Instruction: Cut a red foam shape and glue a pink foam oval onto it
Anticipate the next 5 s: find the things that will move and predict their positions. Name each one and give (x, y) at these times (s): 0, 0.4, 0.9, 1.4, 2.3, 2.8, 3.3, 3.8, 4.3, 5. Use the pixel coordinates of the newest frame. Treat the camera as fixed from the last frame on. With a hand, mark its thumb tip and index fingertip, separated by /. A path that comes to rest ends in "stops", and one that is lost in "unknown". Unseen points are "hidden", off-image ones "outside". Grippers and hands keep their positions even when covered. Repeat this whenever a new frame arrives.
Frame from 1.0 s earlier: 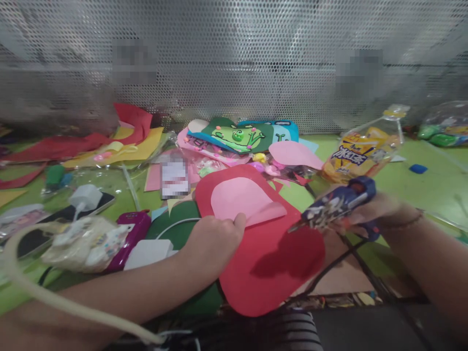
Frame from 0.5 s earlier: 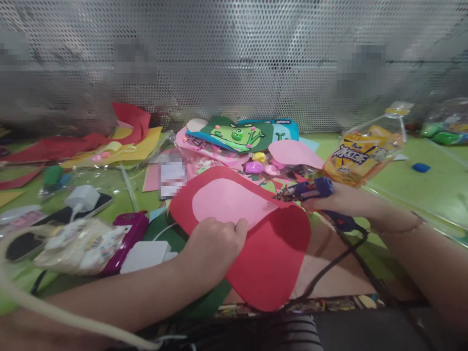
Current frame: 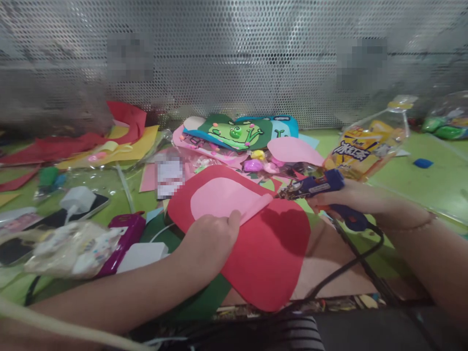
blue hot glue gun: (320, 187) (320, 189) (305, 192) (310, 193) (321, 197) (311, 216) (318, 205) (324, 180) (304, 188) (302, 186)
red rounded foam shape: (244, 234) (244, 234) (244, 234) (244, 234) (244, 234) (244, 234) (244, 234) (248, 234) (222, 215) (217, 218)
pink foam oval: (227, 202) (227, 203) (227, 203) (229, 203) (230, 202) (231, 203) (232, 203) (241, 217) (221, 207) (214, 207)
left hand: (222, 227)/(229, 228) (219, 228)/(227, 230) (226, 235)/(231, 237) (224, 239)/(230, 246) (221, 239)/(225, 244) (223, 239)/(225, 244) (230, 239)/(229, 247) (265, 285)/(263, 241) (264, 270)/(248, 225) (267, 263)/(257, 227)
right hand: (307, 201)/(316, 204) (310, 204)/(320, 208) (294, 208)/(304, 211) (301, 211)/(308, 213) (311, 212)/(315, 216) (312, 238)/(280, 233) (318, 221)/(310, 223) (298, 188)/(301, 196) (292, 187)/(276, 191) (288, 184)/(282, 201)

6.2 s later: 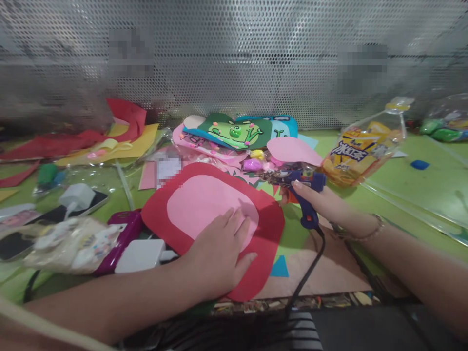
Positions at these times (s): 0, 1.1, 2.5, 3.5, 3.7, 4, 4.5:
blue hot glue gun: (303, 183) (305, 186) (313, 188) (302, 209) (299, 209) (294, 208) (296, 214)
red rounded foam shape: (215, 224) (221, 226) (225, 220) (225, 213) (221, 210) (221, 209) (223, 214)
pink foam oval: (212, 212) (217, 209) (220, 201) (221, 201) (219, 200) (218, 199) (220, 202)
left hand: (255, 253)/(248, 220) (237, 246)/(253, 227) (231, 226)/(229, 232) (225, 227)/(234, 228) (222, 223)/(224, 229) (219, 224)/(225, 230) (223, 223)/(226, 231)
right hand: (291, 183)/(285, 198) (294, 184)/(286, 197) (297, 193)/(292, 200) (295, 225)/(297, 230) unknown

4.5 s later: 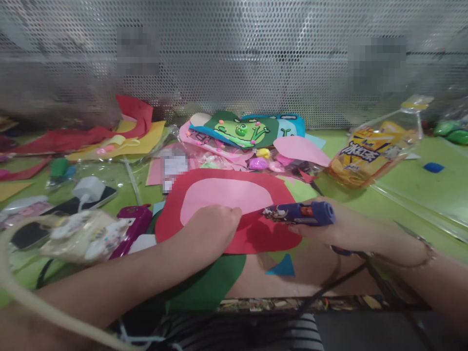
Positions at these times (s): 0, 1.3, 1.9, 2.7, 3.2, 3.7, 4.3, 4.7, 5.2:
blue hot glue gun: (304, 214) (317, 192) (305, 192) (309, 190) (313, 220) (302, 229) (274, 247) (277, 245) (296, 232)
red rounded foam shape: (229, 212) (233, 214) (233, 214) (233, 214) (233, 214) (236, 217) (233, 216) stops
left hand: (229, 221)/(232, 229) (259, 258)/(261, 228) (259, 257)/(258, 227) (226, 239)/(244, 220) (230, 223)/(227, 233) (236, 226)/(234, 236) (236, 225)/(239, 234) (236, 228)/(235, 233) (232, 233)/(228, 233)
right hand: (292, 229)/(282, 229) (296, 197)/(302, 207) (288, 196)/(286, 203) (291, 193)/(288, 198) (308, 242)/(293, 230) (295, 245)/(293, 244) (271, 260)/(273, 249) (274, 258)/(282, 249) (286, 241)/(297, 241)

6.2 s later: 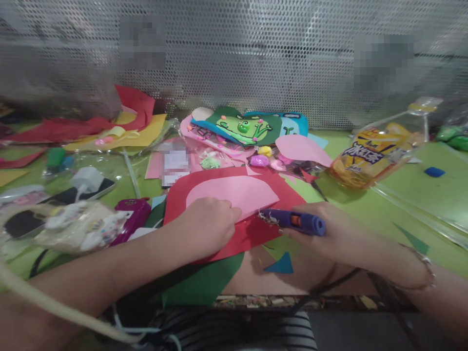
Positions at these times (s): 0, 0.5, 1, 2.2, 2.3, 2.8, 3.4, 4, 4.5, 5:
blue hot glue gun: (295, 220) (302, 211) (300, 212) (305, 209) (303, 209) (293, 212) (310, 202) (324, 179) (302, 178) (320, 173)
left hand: (230, 220)/(226, 226) (230, 221)/(227, 227) (229, 220)/(226, 226) (229, 221)/(226, 227) (230, 221)/(226, 227) (231, 221)/(225, 226) (231, 222)/(225, 229) (242, 231)/(229, 233) (259, 269)/(261, 226) (284, 228)/(276, 199)
right hand: (284, 230)/(291, 233) (291, 221)/(299, 230) (289, 222)/(304, 232) (296, 218)/(296, 224) (293, 219)/(298, 226) (284, 225)/(274, 223) (297, 213)/(286, 208) (304, 186)/(305, 193) (288, 178)/(290, 196) (310, 165)/(305, 178)

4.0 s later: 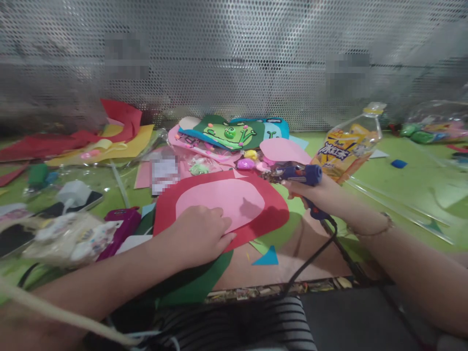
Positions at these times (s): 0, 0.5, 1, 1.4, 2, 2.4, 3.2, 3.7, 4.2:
blue hot glue gun: (300, 176) (282, 177) (296, 171) (292, 173) (292, 172) (273, 200) (265, 212) (268, 213) (263, 209)
long clear glue stick: (391, 211) (391, 211) (391, 211) (391, 211) (391, 211) (391, 211) (394, 203) (431, 237) outside
left hand: (231, 230)/(219, 235) (248, 264)/(249, 225) (270, 225)/(263, 199) (274, 237)/(269, 205) (277, 228)/(271, 199) (284, 221)/(276, 211) (285, 241)/(278, 233) (285, 243)/(278, 235) (284, 234)/(280, 228)
right hand: (283, 184)/(286, 190) (270, 178)/(273, 194) (286, 165)/(284, 177) (282, 169)/(283, 181) (290, 166)/(274, 183) (284, 196)/(253, 211) (391, 201)/(398, 204) unknown

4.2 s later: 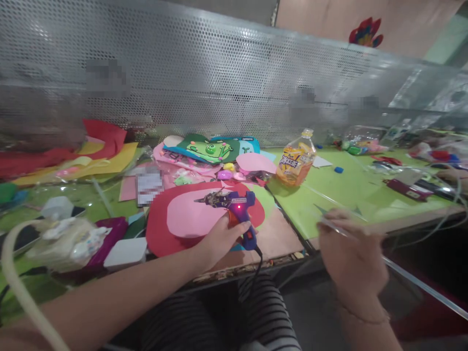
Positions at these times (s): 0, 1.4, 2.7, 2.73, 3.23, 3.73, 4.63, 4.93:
blue hot glue gun: (237, 206) (241, 209) (242, 217) (242, 217) (244, 223) (245, 224) (246, 224) (247, 219)
long clear glue stick: (391, 265) (349, 251) (334, 243) (333, 240) (348, 248) (343, 244) (338, 242) (319, 240)
left hand: (252, 221)/(251, 220) (253, 229)/(249, 228) (259, 248)/(248, 240) (260, 250)/(248, 241) (263, 258)/(254, 240) unknown
right hand: (369, 233)/(316, 225) (285, 215)/(286, 217) (282, 221)/(282, 221) (282, 221)/(282, 221) (281, 221)/(282, 226) (277, 226)/(279, 226) (274, 223)/(276, 220) (257, 231)/(250, 220)

